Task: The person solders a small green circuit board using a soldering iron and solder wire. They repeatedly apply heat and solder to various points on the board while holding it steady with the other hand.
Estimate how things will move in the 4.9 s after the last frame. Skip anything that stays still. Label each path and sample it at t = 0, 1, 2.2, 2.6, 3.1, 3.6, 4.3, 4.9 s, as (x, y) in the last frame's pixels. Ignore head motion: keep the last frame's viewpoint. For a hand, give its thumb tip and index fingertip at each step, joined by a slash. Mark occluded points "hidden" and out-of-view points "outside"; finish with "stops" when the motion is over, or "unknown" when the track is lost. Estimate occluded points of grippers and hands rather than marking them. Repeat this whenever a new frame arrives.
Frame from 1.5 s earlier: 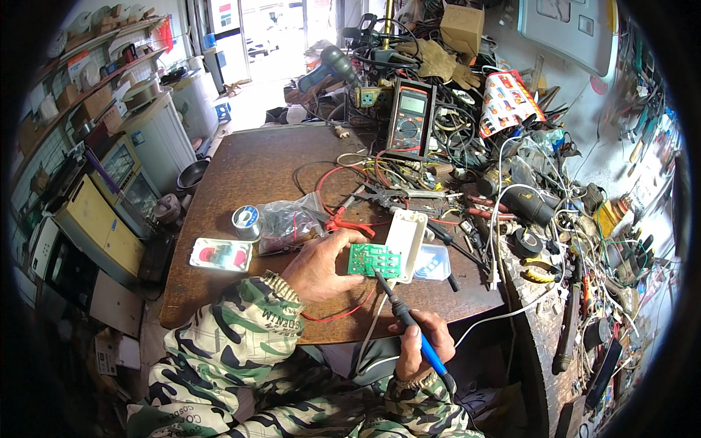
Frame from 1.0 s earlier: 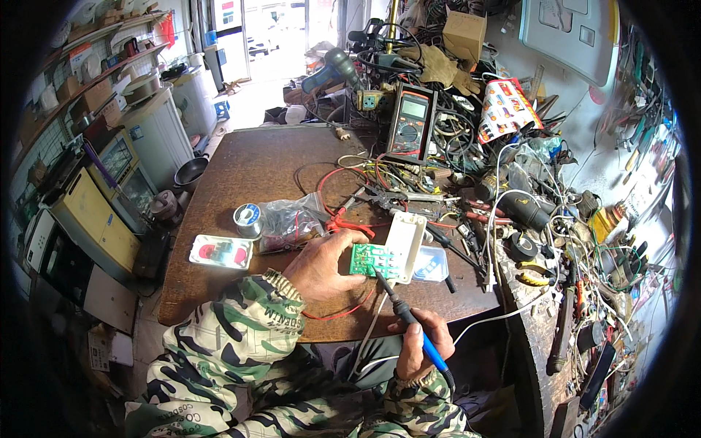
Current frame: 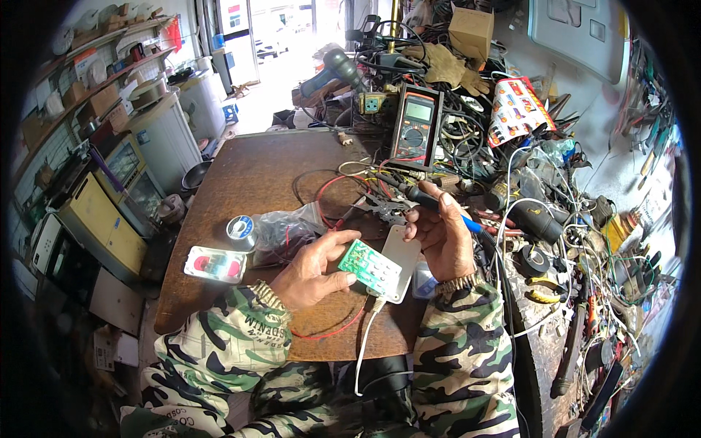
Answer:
right hand: (450, 194)/(420, 185) (458, 194)/(435, 185) stops

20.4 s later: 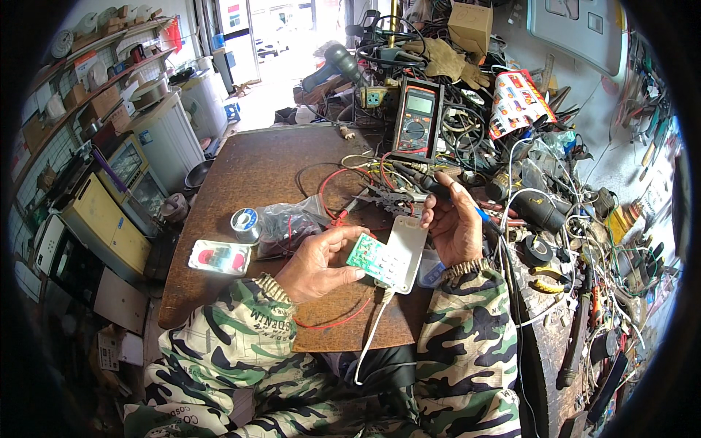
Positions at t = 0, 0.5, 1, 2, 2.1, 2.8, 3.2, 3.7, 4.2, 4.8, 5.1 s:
left hand: (362, 274)/(367, 233) (361, 274)/(366, 232) (362, 275)/(366, 233) (361, 274)/(366, 234) (361, 274)/(366, 234) (361, 274)/(366, 234) (361, 274)/(366, 234) (361, 274)/(366, 234) (362, 274)/(365, 233) (361, 279)/(370, 244) (359, 268)/(363, 249)

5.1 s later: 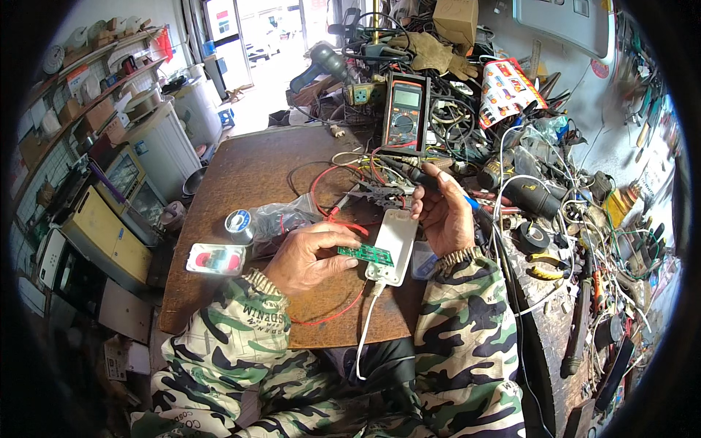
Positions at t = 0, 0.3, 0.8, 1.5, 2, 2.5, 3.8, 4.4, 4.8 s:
small green circuit board: (366, 255) (372, 246) (351, 267) stops
white plastic casing with cord: (393, 246) (392, 244) (355, 285) stops
left hand: (353, 263)/(356, 244) (355, 243)/(354, 237) (359, 235)/(345, 254) (357, 232)/(344, 254) (351, 231)/(340, 250) (347, 230)/(338, 249) (347, 228)/(329, 249) stops

